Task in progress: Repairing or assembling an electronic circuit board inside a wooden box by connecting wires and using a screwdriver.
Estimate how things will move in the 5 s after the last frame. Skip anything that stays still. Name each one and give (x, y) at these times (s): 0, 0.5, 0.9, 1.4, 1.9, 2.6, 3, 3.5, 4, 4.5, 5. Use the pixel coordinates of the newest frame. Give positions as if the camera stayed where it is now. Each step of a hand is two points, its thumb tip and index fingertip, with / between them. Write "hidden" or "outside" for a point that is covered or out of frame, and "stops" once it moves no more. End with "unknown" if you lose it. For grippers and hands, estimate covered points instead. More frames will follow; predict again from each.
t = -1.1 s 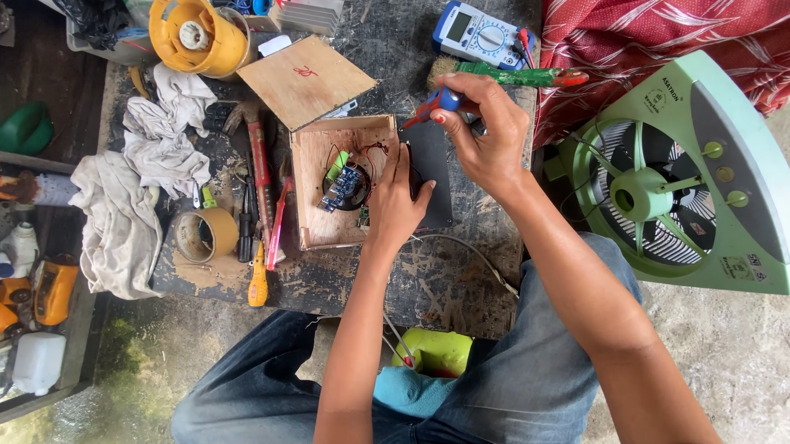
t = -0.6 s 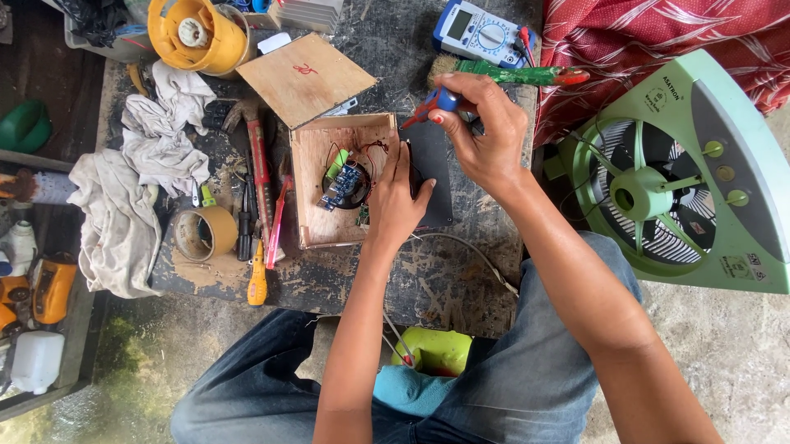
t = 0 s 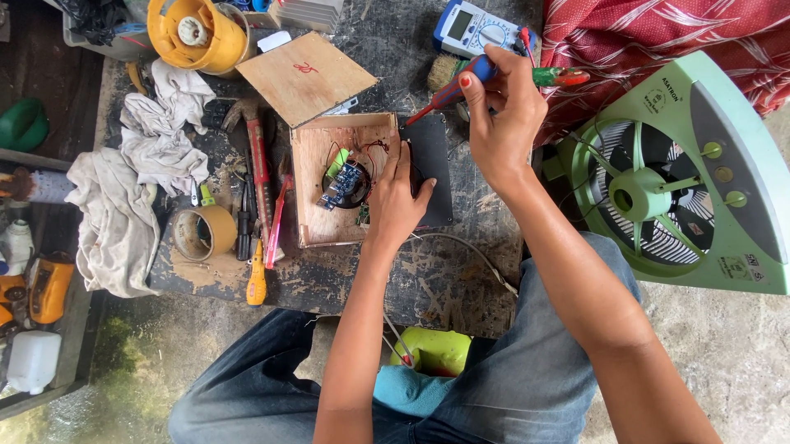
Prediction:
red and blue screwdriver: (449, 91) (444, 92) (425, 100) (436, 94) stops
left hand: (433, 179)/(406, 143) (433, 180)/(406, 142) (433, 178)/(405, 141) (438, 174)/(397, 134) (436, 175)/(399, 135) (436, 175)/(402, 132) (436, 176)/(403, 133) (434, 177)/(401, 133) (435, 178)/(396, 128) (427, 163)/(399, 128) (398, 134)/(398, 119)
right hand: (466, 75)/(489, 51) (445, 87)/(468, 52) (440, 98)/(427, 78) (437, 103)/(458, 72) (451, 87)/(469, 81) (456, 90)/(470, 69) (461, 81)/(461, 65) (469, 80)/(462, 60) (439, 109)/(460, 76) (444, 92)/(458, 71) (460, 85)/(460, 69)

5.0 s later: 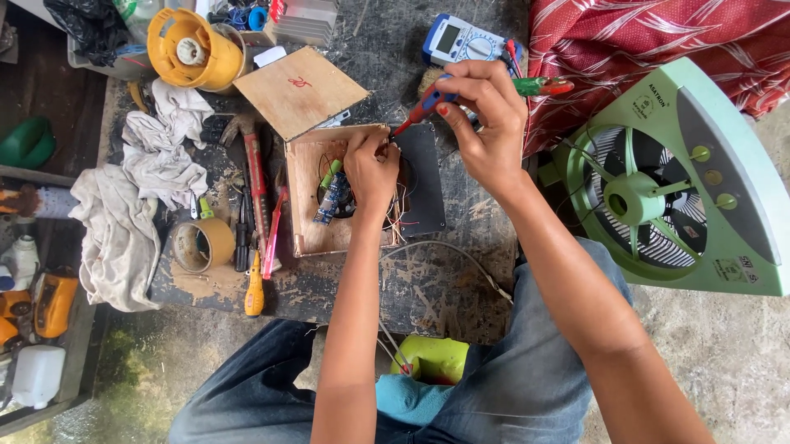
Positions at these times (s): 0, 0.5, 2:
right hand: (440, 98)/(439, 83) (451, 92)/(447, 85) (428, 118)/(441, 99)

